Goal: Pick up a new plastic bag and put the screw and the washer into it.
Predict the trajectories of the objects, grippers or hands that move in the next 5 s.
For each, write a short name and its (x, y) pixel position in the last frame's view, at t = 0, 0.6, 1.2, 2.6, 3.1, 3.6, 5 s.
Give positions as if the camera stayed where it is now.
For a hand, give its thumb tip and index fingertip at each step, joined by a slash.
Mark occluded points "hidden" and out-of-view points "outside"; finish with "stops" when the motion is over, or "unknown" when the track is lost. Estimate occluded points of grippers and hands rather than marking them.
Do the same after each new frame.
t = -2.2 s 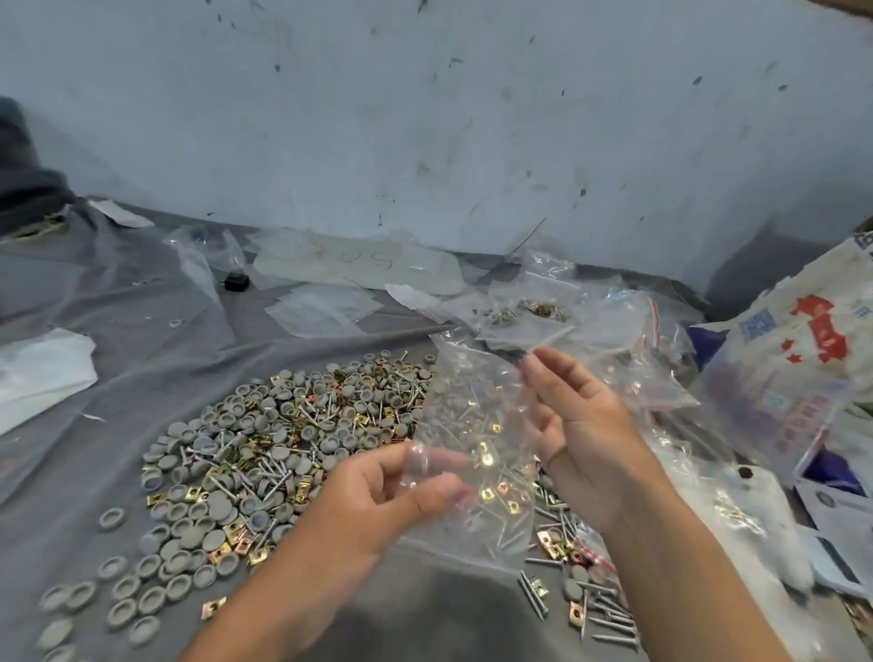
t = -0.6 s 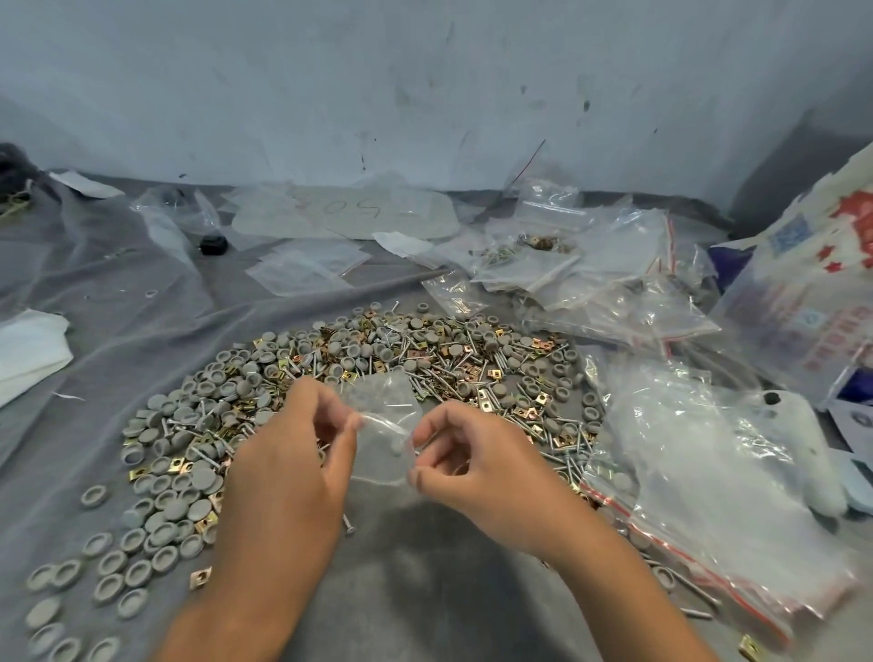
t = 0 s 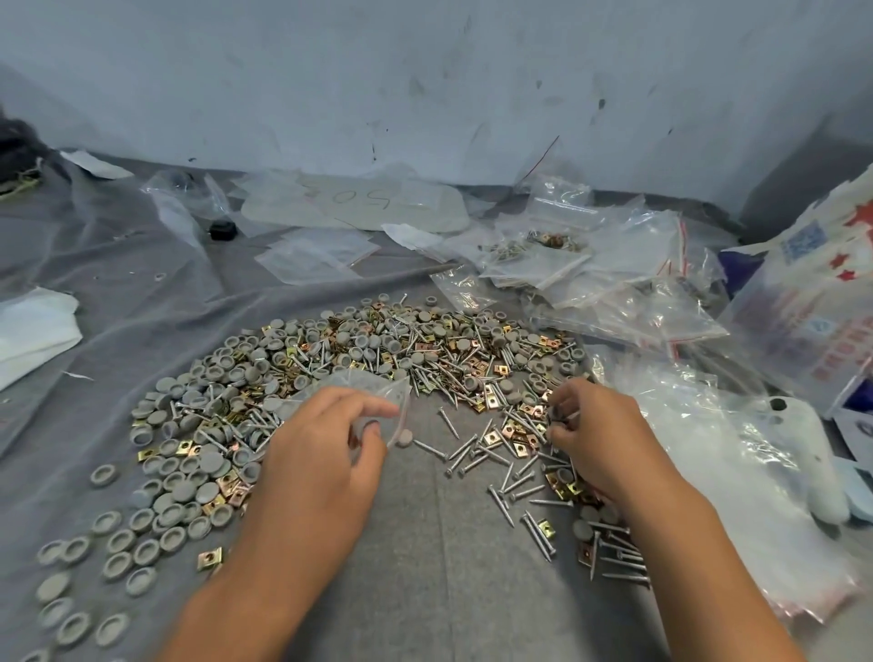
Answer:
clear zip bag with red seal: (366, 407) (381, 416) (387, 420) (381, 400) (383, 418) stops
round grey plastic cap: hidden hidden hidden (475, 373) (393, 407) hidden hidden
left hand: (373, 427)/(404, 410) (415, 453)/(412, 398) (415, 453)/(414, 399) (396, 433)/(396, 380) (408, 444)/(408, 384) (408, 440)/(401, 378) (408, 435)/(403, 378)
right hand: (550, 428)/(547, 403) (534, 395)/(522, 388) (475, 399)/(468, 398) (475, 375)/(465, 369) (403, 413)/(402, 397) (534, 391)/(529, 364) (467, 385)/(468, 378)

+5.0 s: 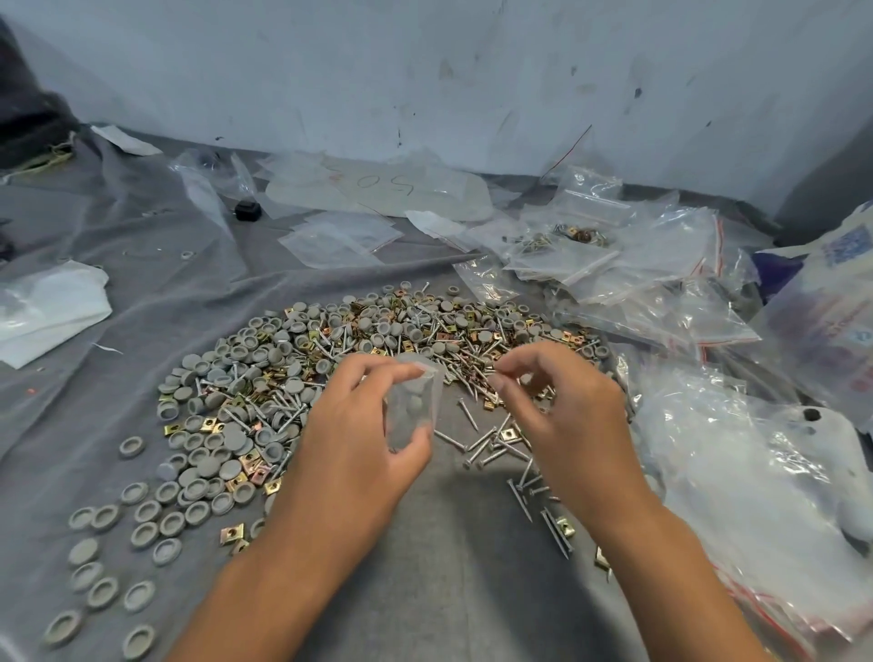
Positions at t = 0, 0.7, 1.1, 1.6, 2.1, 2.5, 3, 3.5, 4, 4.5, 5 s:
clear zip bag with red seal: (412, 404) (360, 350) (313, 330) (339, 337) (392, 329) (387, 373) (376, 360) (344, 347) (370, 374) (403, 396) (415, 399)
silver screws: (450, 440) (450, 440) (450, 440) (450, 440) (450, 440) (450, 440) (450, 440) (449, 427) (465, 470) (451, 386) (448, 400)
left hand: (432, 426)/(429, 367) (381, 360)/(369, 305) (253, 310)/(263, 284) (256, 313)/(302, 283) (330, 335)/(336, 295) (404, 375)/(406, 330) (371, 350)/(368, 312) (343, 350)/(345, 312) (380, 383)/(383, 337) (417, 407)/(424, 355) (443, 416)/(445, 375)
right hand: (492, 378)/(495, 371) (345, 485)/(337, 461) (370, 450)/(363, 429) (427, 392)/(430, 355) (468, 367)/(481, 338) (488, 348)/(515, 331) (496, 347)/(489, 368) (452, 417)/(456, 427) (451, 472)/(460, 462) (450, 392)/(452, 393) (443, 407)/(438, 404)

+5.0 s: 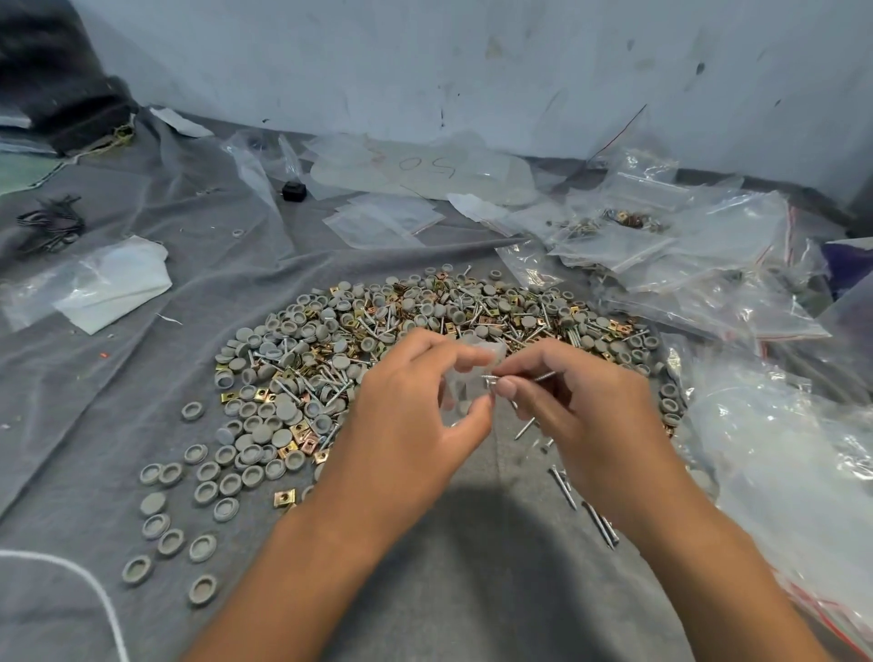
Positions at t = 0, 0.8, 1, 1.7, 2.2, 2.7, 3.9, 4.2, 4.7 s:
clear zip bag with red seal: (467, 378) (464, 382) (466, 391) (441, 346) (449, 358) (460, 376) (463, 395) (468, 384) (460, 383)
silver screws: (502, 379) (500, 373) (486, 391) hidden hidden hidden hidden hidden hidden
silver screw: hidden hidden hidden (551, 439) (529, 464) (523, 443) (478, 366) hidden hidden
left hand: (495, 396)/(498, 355) (496, 403)/(491, 342) (501, 408)/(497, 351) (448, 356)/(454, 302) (466, 372)/(466, 309) (485, 393)/(479, 318) (497, 403)/(495, 337) (502, 401)/(489, 327) (492, 402)/(482, 325)
right hand: (494, 387)/(491, 383) (514, 376)/(506, 361) (491, 392)/(484, 365) (529, 455)/(537, 440) (518, 477)/(527, 447) (508, 465)/(507, 452) (464, 376)/(483, 346) (481, 369)/(513, 329) (525, 440)/(520, 425)

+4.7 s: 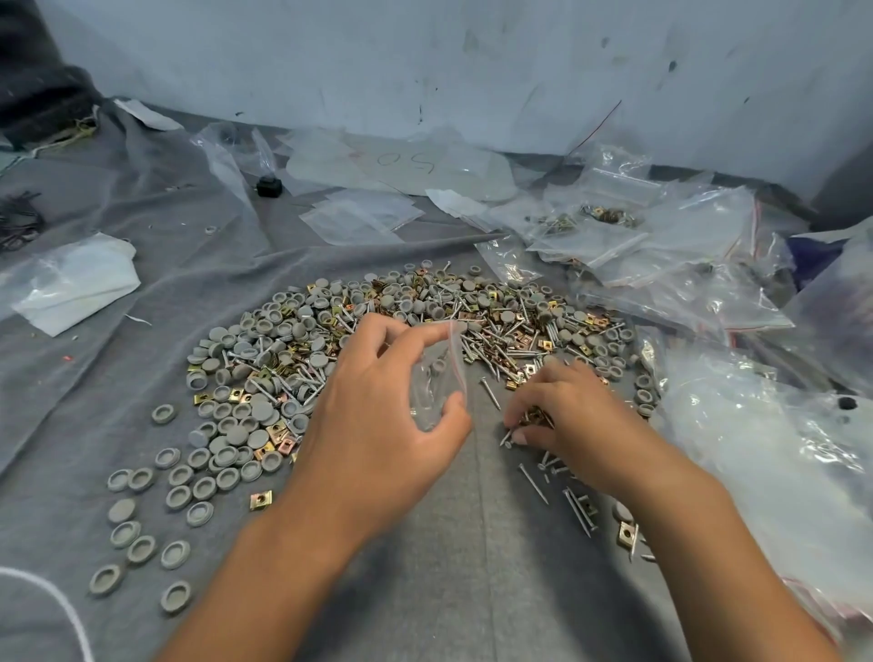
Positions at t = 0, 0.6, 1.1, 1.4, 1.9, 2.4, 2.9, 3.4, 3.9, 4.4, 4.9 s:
clear zip bag with red seal: (436, 378) (442, 380) (437, 393) (442, 388) (439, 386) (441, 386) (440, 385) (447, 405) (451, 393) stops
silver screw: (509, 435) (507, 345) hidden hidden hidden hidden hidden hidden hidden hidden hidden
square brass clip washer: hidden hidden hidden hidden hidden hidden (582, 413) (454, 380) hidden hidden hidden
square brass clip washer: hidden hidden hidden hidden hidden hidden hidden hidden hidden (549, 398) (507, 370)
left hand: (468, 396)/(457, 320) (470, 400)/(464, 324) (478, 410)/(471, 331) (475, 410)/(470, 333) (472, 409)/(466, 333) (473, 407)/(468, 331) (472, 407)/(469, 329) (486, 418)/(481, 342) (484, 414)/(478, 333) stops
right hand: (504, 434)/(499, 419) (509, 346)/(510, 361) (455, 396)/(454, 364) (581, 402)/(570, 389) (575, 411)/(579, 409) (570, 400)/(569, 401) (539, 420)/(543, 414) (464, 381)/(471, 371) (552, 367)/(560, 355) (537, 411)/(528, 395) (503, 375)/(506, 360)

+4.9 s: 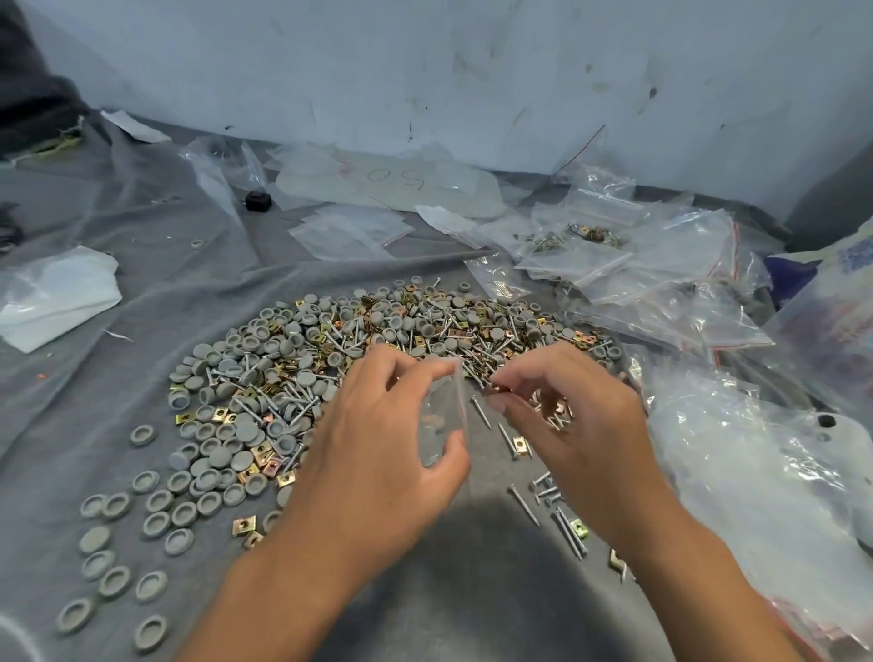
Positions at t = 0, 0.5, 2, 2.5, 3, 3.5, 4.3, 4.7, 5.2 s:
square brass clip washer: (496, 390) (457, 411) hidden hidden hidden hidden hidden hidden hidden
square brass clip washer: hidden hidden (560, 415) (553, 406) (469, 390) hidden hidden hidden hidden
left hand: (468, 436)/(466, 358) (475, 442)/(474, 363) (473, 434)/(468, 357) (471, 435)/(466, 357) (473, 437)/(465, 364) (494, 423)/(477, 354) (455, 385)/(427, 332) (467, 393)/(434, 335) (470, 400)/(436, 360)
right hand: (492, 396)/(496, 381) (448, 414)/(464, 394) (534, 425)/(530, 410) (541, 410)/(545, 404) (464, 402)/(464, 380) (489, 376)/(477, 335) (494, 376)/(485, 375) (484, 382)/(478, 384) (483, 381)/(465, 384)

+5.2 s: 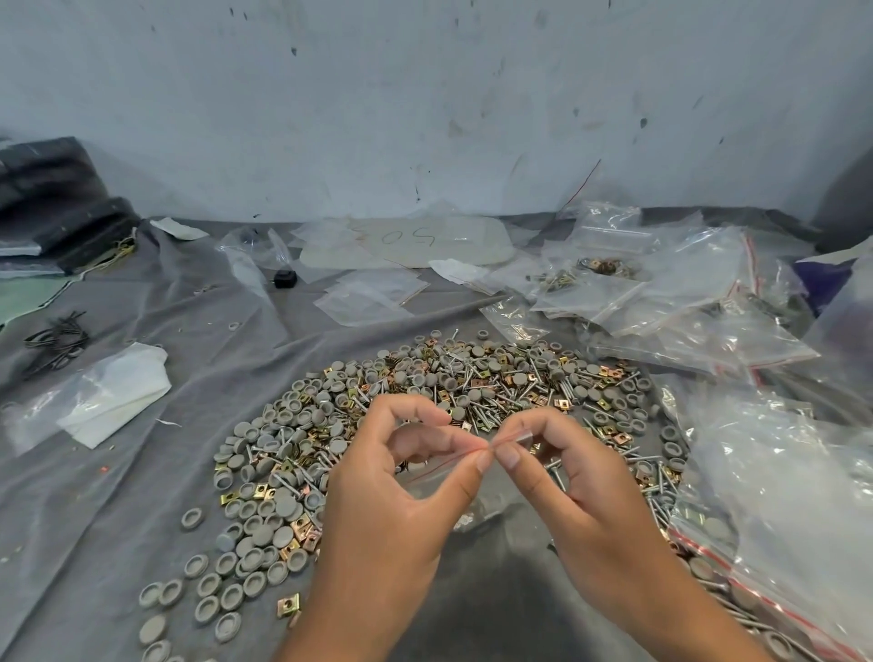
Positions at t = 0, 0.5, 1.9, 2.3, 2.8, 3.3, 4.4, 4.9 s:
clear zip bag with red seal: (475, 485) (501, 474) (513, 489) (513, 489) (508, 492) (504, 485) (492, 502) (678, 282)
left hand: (491, 462)/(452, 427) (475, 454)/(429, 419) (481, 462)/(436, 426) (487, 460)/(438, 423) (492, 467)/(432, 433) (492, 458)/(416, 460) (479, 454)/(431, 437) (349, 394)/(384, 392)
right hand: (500, 443)/(485, 446) (544, 419)/(525, 416) (501, 452)/(513, 422) (506, 456)/(515, 401) (494, 462)/(511, 410) (533, 451)/(536, 418) (510, 445)/(512, 449) (667, 249)/(679, 244)

